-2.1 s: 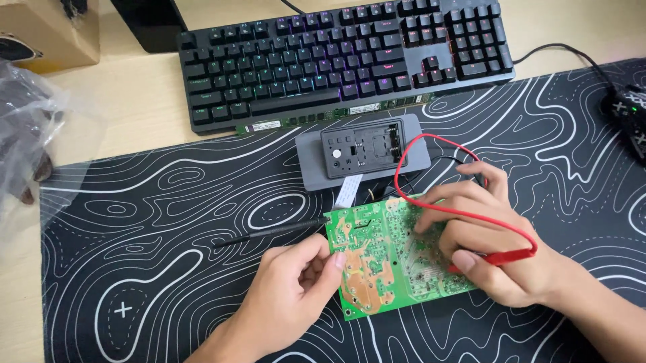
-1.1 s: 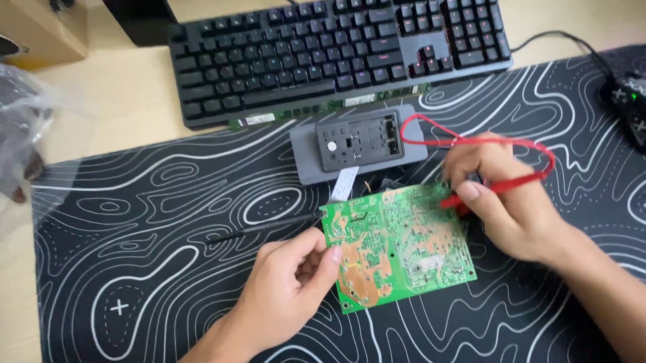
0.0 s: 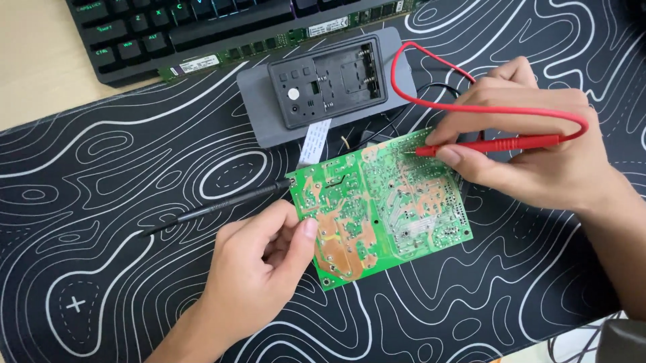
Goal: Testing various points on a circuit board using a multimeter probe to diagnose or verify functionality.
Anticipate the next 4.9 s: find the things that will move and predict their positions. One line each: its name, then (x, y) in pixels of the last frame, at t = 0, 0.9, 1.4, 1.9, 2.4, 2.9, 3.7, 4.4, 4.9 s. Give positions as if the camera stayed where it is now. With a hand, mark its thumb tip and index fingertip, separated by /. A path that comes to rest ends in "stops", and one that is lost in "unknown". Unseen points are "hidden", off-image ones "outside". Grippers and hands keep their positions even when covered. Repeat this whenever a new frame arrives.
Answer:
red multimeter probe: (487, 146) (504, 128) (497, 121) (497, 126) (516, 132) (374, 120) (359, 123) (420, 103) (463, 170)
white ribbon cable: (315, 142) (315, 142) (315, 142) (315, 142) (315, 142) (315, 142) (326, 154) (344, 125) (344, 125)
left hand: (312, 225)/(286, 256) (312, 226)/(283, 258) (313, 226)/(285, 258) (313, 225)/(285, 257) (312, 224)/(288, 254) (313, 224)/(285, 254) (312, 223)/(285, 254) (310, 225)/(283, 255) (356, 287)/(287, 282)
right hand: (437, 151)/(436, 148) (445, 126)/(471, 155) (443, 116)/(464, 143) (443, 118)/(473, 150) (467, 117)/(469, 131) (327, 147)/(328, 134) (316, 152)/(324, 138) (371, 131)/(369, 126) (439, 178)/(424, 159)

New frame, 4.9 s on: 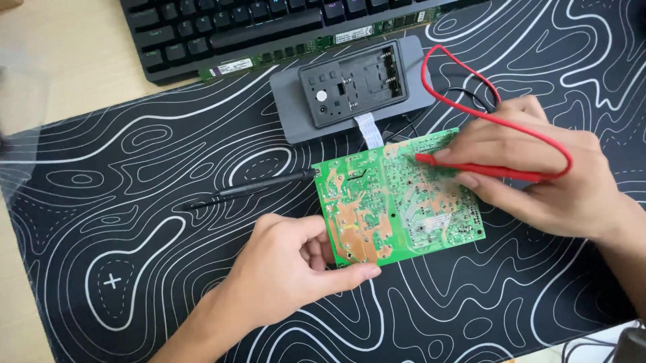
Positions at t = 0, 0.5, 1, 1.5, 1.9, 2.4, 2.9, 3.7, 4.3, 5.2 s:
red multimeter probe: (479, 169) (476, 152) (465, 27) (434, 31) (445, 95) (424, 124) (474, 106) (461, 171) (462, 166) (468, 171)
green circuit board: (399, 200) (399, 185) stops
left hand: (373, 278)/(308, 270) (377, 259)/(335, 250) (376, 261)/(339, 249) (376, 260)/(328, 256) (377, 258)/(328, 255) (379, 257)/(324, 257) (377, 258)/(323, 257) (374, 261)/(322, 258) (346, 247)/(322, 263) (355, 249)/(339, 256)
right hand: (456, 177)/(442, 159) (467, 160)/(449, 136) (441, 41)/(411, 4) (422, 64)/(404, 27) (427, 102)/(401, 100) (415, 134)/(375, 122) (461, 114)/(424, 97) (449, 182)/(443, 156) (443, 176)/(436, 150) (461, 180)/(437, 156)

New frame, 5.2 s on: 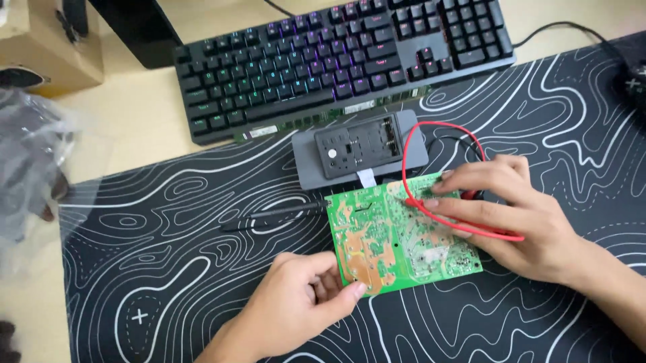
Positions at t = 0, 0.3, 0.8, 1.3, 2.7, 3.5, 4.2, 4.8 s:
red multimeter probe: (459, 222) (463, 226) (475, 225) (489, 203) (502, 189) (501, 184) (518, 181) (500, 205)
right hand: (454, 230)/(432, 208) (457, 233)/(435, 219) (473, 232)/(444, 217) (488, 202)/(461, 197) (496, 183)/(479, 185) (499, 179)/(482, 181) (513, 168)/(491, 177) (483, 198)/(467, 192)

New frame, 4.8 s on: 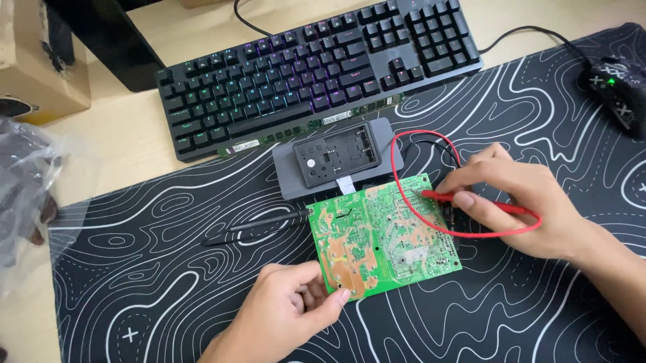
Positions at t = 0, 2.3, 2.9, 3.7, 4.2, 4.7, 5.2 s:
red multimeter probe: (474, 203) (575, 116) (485, 196) (456, 211) (458, 208) (459, 207) (464, 205)
right hand: (458, 198)/(444, 193) (568, 115)/(560, 107) (475, 196)/(448, 183) (450, 219)/(432, 204) (454, 215)/(432, 201) (455, 215)/(435, 200) (458, 210)/(439, 198)

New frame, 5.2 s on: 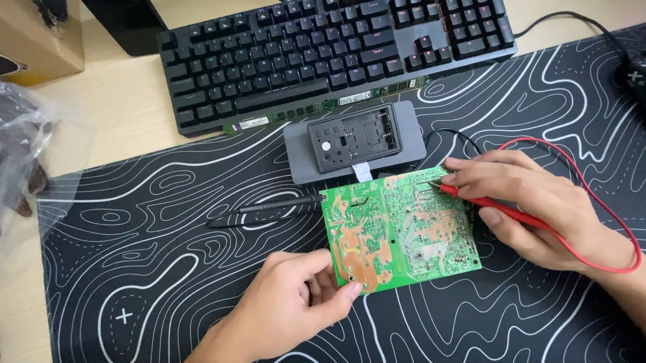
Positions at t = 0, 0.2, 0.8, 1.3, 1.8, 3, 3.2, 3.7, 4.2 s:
red multimeter probe: (491, 205) (491, 205) (500, 199) (516, 204) (520, 206) (519, 203) (519, 201) (523, 198) (525, 195)
right hand: (485, 210)/(463, 196) (486, 209)/(463, 194) (493, 201)/(469, 188) (501, 202)/(478, 193) (507, 200)/(487, 198) (503, 201)/(487, 197) (504, 199)/(487, 196) (512, 196)/(495, 197) (515, 193)/(500, 194)

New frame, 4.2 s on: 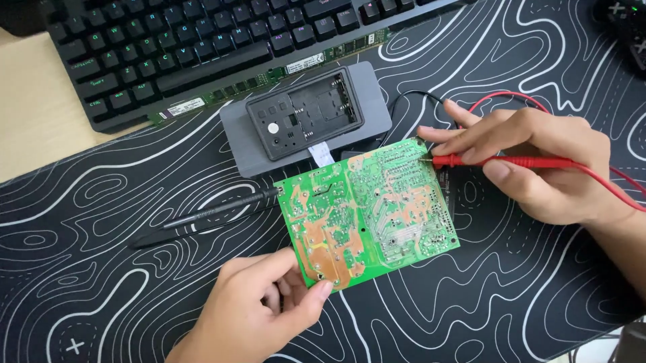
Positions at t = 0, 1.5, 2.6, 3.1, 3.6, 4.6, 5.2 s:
red multimeter probe: (501, 161) (466, 171) (464, 192) (451, 197) (455, 208) (435, 216) (436, 203)
left hand: (326, 291)/(316, 291) (329, 287)/(324, 285) (331, 287)/(306, 297) (332, 284)/(302, 300) (333, 282)/(293, 301) (332, 287)/(305, 298) (330, 284)/(297, 302)
right hand: (489, 161)/(473, 163) (454, 179)/(429, 163) (453, 195)/(431, 181) (437, 205)/(423, 185) (438, 219)/(420, 197) (444, 224)/(404, 201) (442, 207)/(405, 191)

